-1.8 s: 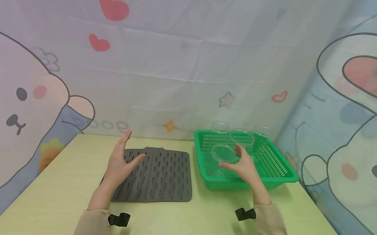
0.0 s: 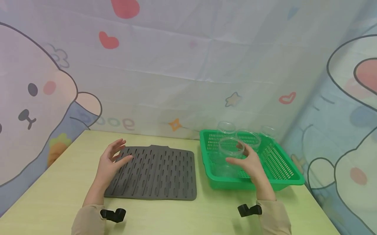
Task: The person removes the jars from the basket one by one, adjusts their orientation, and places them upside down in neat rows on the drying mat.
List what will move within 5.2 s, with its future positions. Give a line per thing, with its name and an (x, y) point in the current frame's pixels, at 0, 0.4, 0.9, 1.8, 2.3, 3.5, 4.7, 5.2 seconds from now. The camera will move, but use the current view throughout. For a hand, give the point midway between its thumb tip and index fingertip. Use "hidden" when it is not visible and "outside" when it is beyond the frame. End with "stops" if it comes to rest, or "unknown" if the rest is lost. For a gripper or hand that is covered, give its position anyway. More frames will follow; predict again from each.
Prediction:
wide clear plastic jar: (228, 159) (227, 151) (215, 135) (174, 140) (165, 150) (160, 155) (153, 152) (153, 151)
left hand: (130, 145) (131, 146) (133, 146) (136, 148) (138, 148) (142, 150) (134, 149) unknown
right hand: (228, 147) (228, 137) (211, 123) (163, 133) (150, 146) (145, 154) (178, 134) (177, 141)

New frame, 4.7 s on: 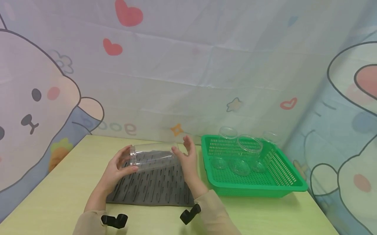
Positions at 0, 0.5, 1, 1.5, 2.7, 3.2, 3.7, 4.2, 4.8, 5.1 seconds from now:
wide clear plastic jar: (155, 157) (154, 156) (154, 156) (155, 156) (157, 150) (155, 142) (144, 139) (138, 147) (134, 147) (133, 147)
right hand: (179, 139) (178, 146) (175, 148) (174, 150) (177, 142) (171, 131) (155, 129) (145, 134) (138, 134) (138, 133)

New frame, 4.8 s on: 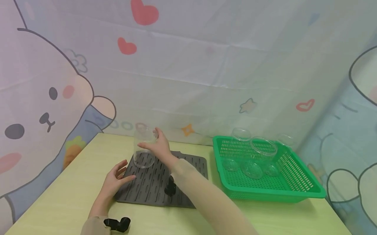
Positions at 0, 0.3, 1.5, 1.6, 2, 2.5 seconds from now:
right hand: (149, 133) (149, 133) (151, 136) (152, 136) (157, 127) (189, 112)

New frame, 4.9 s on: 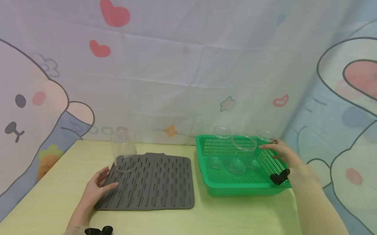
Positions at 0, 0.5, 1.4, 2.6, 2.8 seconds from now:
tall narrow clear plastic jar: (259, 149) (259, 149) (269, 138) (257, 117) (242, 121)
right hand: (261, 141) (257, 140) (267, 126) (250, 107) (235, 110)

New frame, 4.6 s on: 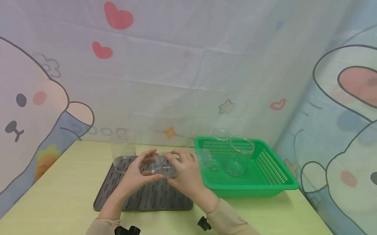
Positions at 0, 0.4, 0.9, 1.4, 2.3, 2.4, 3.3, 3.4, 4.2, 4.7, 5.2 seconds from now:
tall narrow clear plastic jar: (181, 163) (182, 163) (179, 163) (176, 160) (175, 152) (175, 153) (177, 153) (177, 153) (177, 156) (176, 156) (177, 151)
left hand: (160, 159) (160, 160) (159, 159) (156, 157) (151, 153) (151, 153) (152, 153) (153, 154) (150, 155) (129, 156) (118, 159)
right hand: (166, 163) (165, 163) (165, 164) (176, 153) (209, 141) (207, 142) (200, 144) (200, 144) (198, 144) (199, 145) (199, 139)

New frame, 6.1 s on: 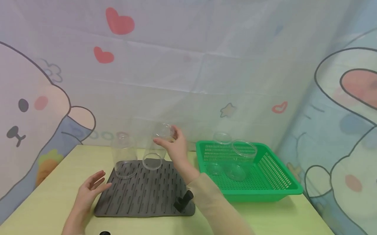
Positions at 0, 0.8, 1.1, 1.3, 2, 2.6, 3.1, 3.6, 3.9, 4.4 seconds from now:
tall narrow clear plastic jar: (158, 146) (154, 154) (152, 155) (150, 155) stops
right hand: (165, 130) (157, 136) (156, 137) (155, 137) (151, 137) (150, 137) (153, 135) (170, 128) (192, 123) (232, 125)

